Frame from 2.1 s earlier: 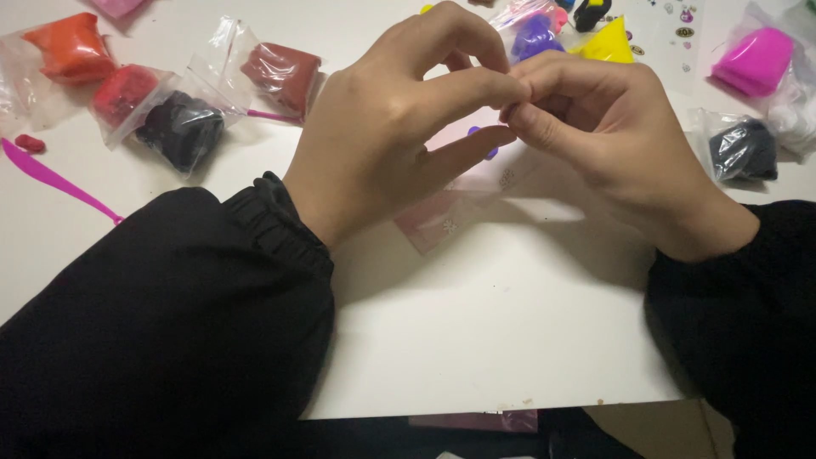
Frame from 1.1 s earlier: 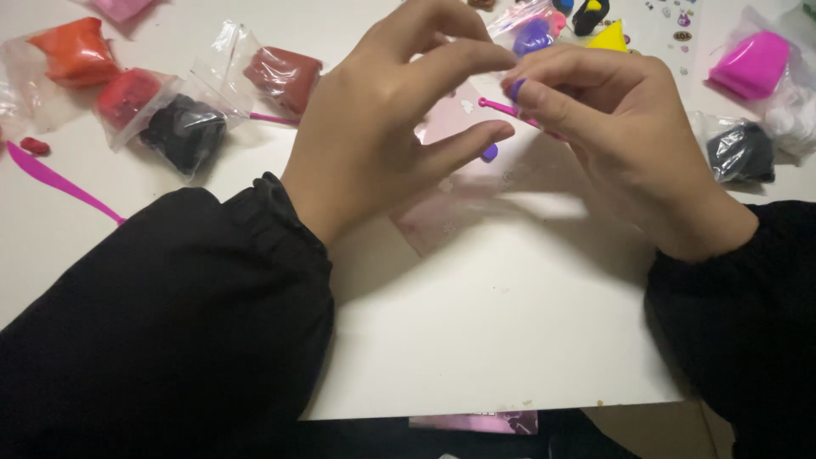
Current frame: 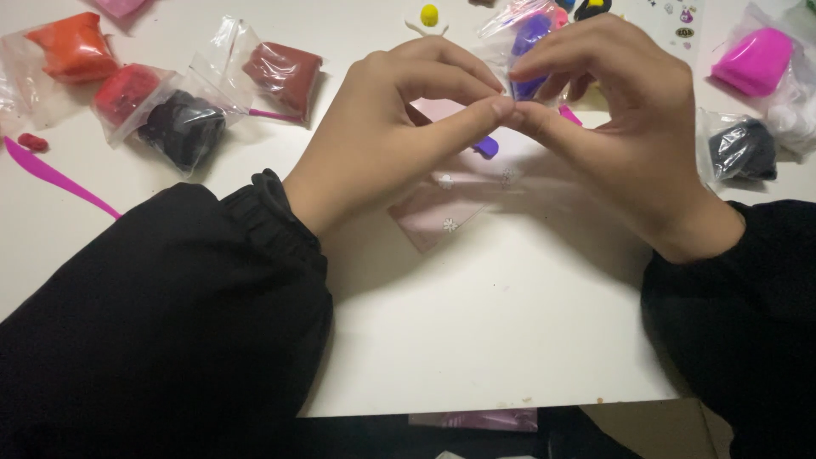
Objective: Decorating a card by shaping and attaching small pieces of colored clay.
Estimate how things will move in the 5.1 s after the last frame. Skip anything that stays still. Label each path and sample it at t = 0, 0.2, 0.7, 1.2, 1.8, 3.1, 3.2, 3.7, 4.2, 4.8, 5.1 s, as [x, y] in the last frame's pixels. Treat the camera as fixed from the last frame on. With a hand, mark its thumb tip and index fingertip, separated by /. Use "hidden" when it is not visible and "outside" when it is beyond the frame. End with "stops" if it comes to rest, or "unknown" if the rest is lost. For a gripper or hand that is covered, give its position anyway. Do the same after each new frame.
small purple clay petal: hidden hidden hidden [509, 107] [498, 113] [494, 97] [495, 98] [496, 108] [496, 106] [501, 118] [502, 122]
left hand: [509, 108]/[507, 125] [504, 110]/[505, 130] [504, 112]/[504, 123] [502, 104]/[504, 128] [493, 101]/[496, 124] [492, 98]/[482, 113] [492, 98]/[488, 114] [477, 75]/[484, 116] [495, 98]/[486, 124] [497, 97]/[497, 130] [501, 108]/[502, 136]
right hand: [494, 104]/[520, 79] [493, 105]/[521, 83] [493, 107]/[522, 80] [489, 113]/[520, 82] [494, 108]/[517, 85] [516, 102]/[507, 72] [508, 116]/[502, 79] [507, 108]/[508, 107] [510, 103]/[502, 85] [507, 115]/[508, 99] [511, 111]/[514, 106]

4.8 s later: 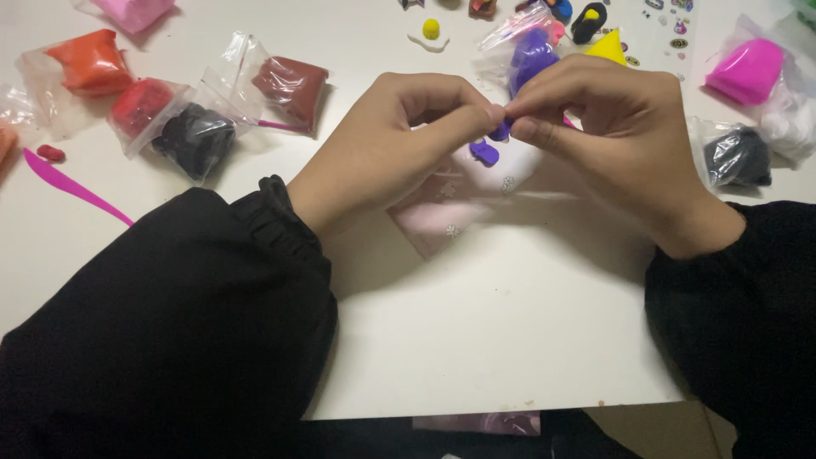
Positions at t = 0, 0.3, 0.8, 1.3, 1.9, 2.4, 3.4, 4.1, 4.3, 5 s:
small purple clay petal: [501, 129] [503, 133] [504, 130] [503, 135] [501, 137] [504, 108] [513, 102] [500, 111] stops
left hand: [497, 110]/[498, 141] [501, 120]/[503, 146] [501, 122]/[504, 143] [501, 120]/[511, 144] [501, 128]/[503, 143] [475, 107]/[506, 119] [492, 119]/[517, 115] [494, 117]/[504, 137] [498, 120]/[505, 137] [505, 128]/[505, 145]
right hand: [507, 126]/[508, 111] [511, 122]/[514, 117] [505, 125]/[504, 106] [512, 117]/[510, 115] [506, 123]/[508, 113] [534, 82]/[507, 89] [521, 89]/[524, 98] [513, 101]/[511, 113] [509, 107]/[513, 116] [509, 111]/[512, 125]

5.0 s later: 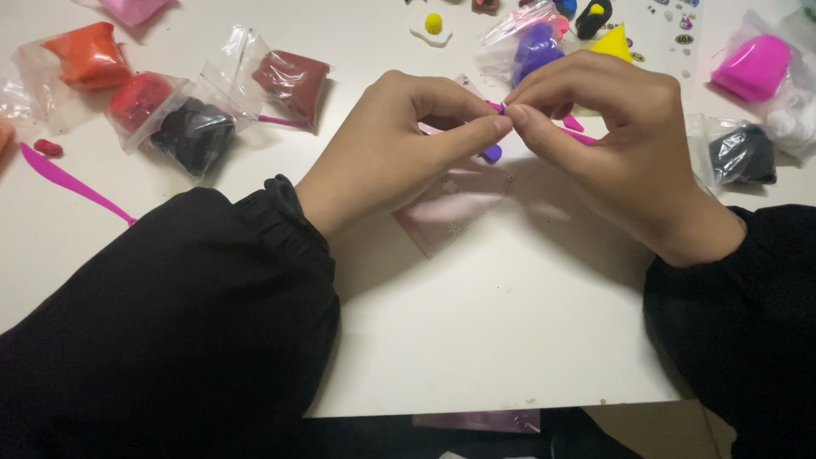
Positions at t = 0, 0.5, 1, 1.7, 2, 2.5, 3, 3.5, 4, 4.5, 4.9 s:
small purple clay petal: [501, 110] [494, 113] [506, 129] [504, 132] [504, 131] [504, 126] [503, 133] [501, 127] [498, 128] [495, 121] [494, 120]
left hand: [510, 124]/[510, 141] [490, 114]/[493, 137] [497, 129]/[496, 156] [488, 115]/[509, 150] [490, 115]/[500, 154] [493, 128]/[492, 154] [491, 132]/[487, 151] [487, 130]/[492, 157] [489, 128]/[490, 154] [491, 128]/[486, 149] [492, 127]/[487, 147]
right hand: [513, 106]/[516, 121] [526, 88]/[512, 108] [512, 116]/[501, 104] [516, 120]/[509, 109] [516, 116]/[507, 115] [537, 88]/[515, 88] [508, 120]/[508, 130] [528, 91]/[510, 121] [508, 123]/[504, 126] stops

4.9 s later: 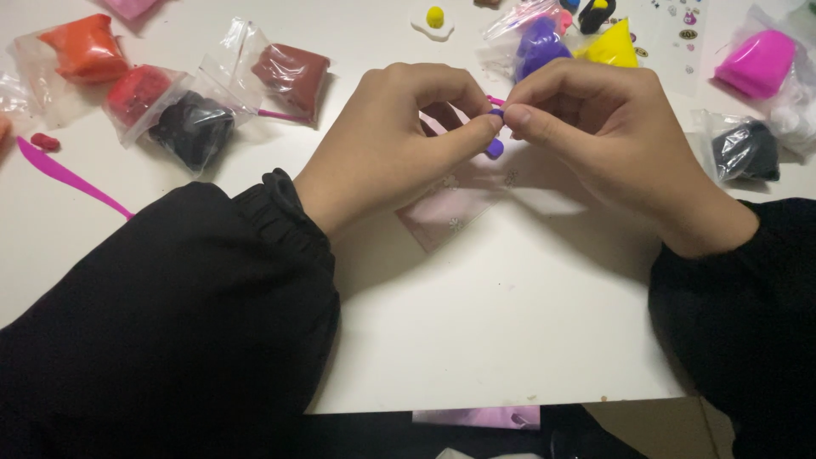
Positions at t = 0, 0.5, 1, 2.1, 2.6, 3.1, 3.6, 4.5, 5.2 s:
left hand: [494, 122]/[488, 142] [493, 121]/[486, 140] [472, 121]/[471, 127] [488, 115]/[485, 140] [488, 117]/[487, 135] [469, 115]/[480, 137] [470, 118]/[484, 145] [471, 126]/[478, 136] [476, 120]/[485, 136]
right hand: [508, 114]/[507, 120] [509, 114]/[507, 120] [512, 108]/[501, 111] [496, 124]/[497, 120] [497, 119]/[500, 120] [504, 114]/[509, 114] [508, 110]/[510, 112] [501, 121]/[501, 122] [514, 97]/[499, 115]

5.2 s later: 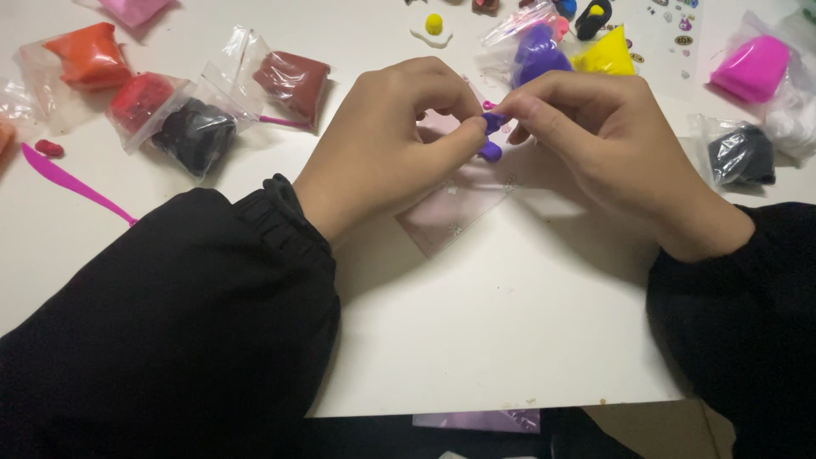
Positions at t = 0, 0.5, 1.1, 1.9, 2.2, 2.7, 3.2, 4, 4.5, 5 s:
small purple clay petal: [493, 121] [492, 114] [490, 108] [493, 115] [483, 126] [476, 152] [470, 150] [474, 152] hidden hidden
left hand: [473, 126]/[483, 142] [493, 121]/[480, 136] [491, 116]/[481, 134] [491, 121]/[476, 132] [483, 132]/[465, 142] [480, 150]/[466, 167] [469, 120]/[463, 173] [472, 149]/[457, 174] stops
right hand: [511, 103]/[497, 120] [505, 120]/[502, 123] [523, 92]/[516, 93] [506, 119]/[505, 120] [511, 109]/[511, 111] [504, 117]/[507, 120] [509, 108]/[517, 114] [504, 119]/[504, 124] [494, 137]/[494, 141] [501, 125]/[499, 129]

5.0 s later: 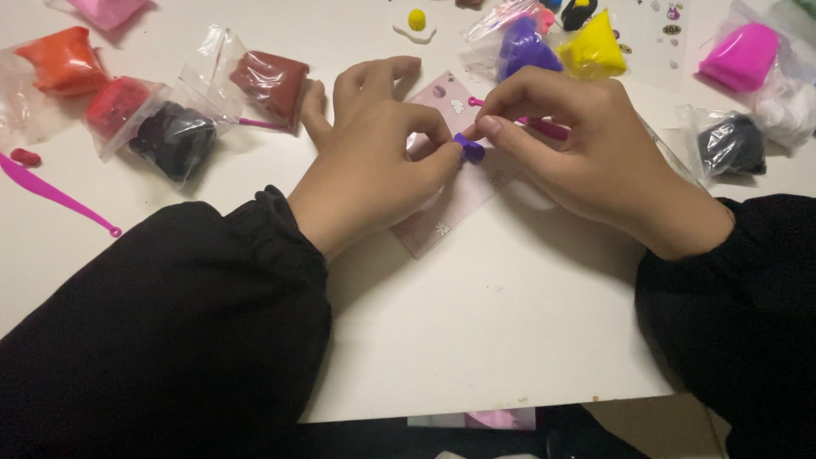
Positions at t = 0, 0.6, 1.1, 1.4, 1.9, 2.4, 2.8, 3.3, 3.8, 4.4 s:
purple clay lump: hidden hidden hidden hidden hidden [386, 139] [386, 139] [438, 115] [468, 113] [476, 123]
left hand: [459, 149]/[446, 174] [459, 144]/[438, 176] [440, 114]/[444, 171] [444, 118]/[447, 171] [434, 123]/[427, 158] [429, 123]/[416, 139] [377, 160]/[364, 102] [444, 134]/[420, 120] [480, 134]/[462, 129] [481, 147]/[474, 136]
right hand: [485, 121]/[483, 125] [485, 131]/[483, 133] [474, 142]/[480, 143] [470, 150]/[473, 145] [485, 125]/[484, 124] [470, 152]/[473, 146] [499, 91]/[499, 94] [464, 145]/[467, 133] [481, 125]/[490, 120] [486, 120]/[539, 100]

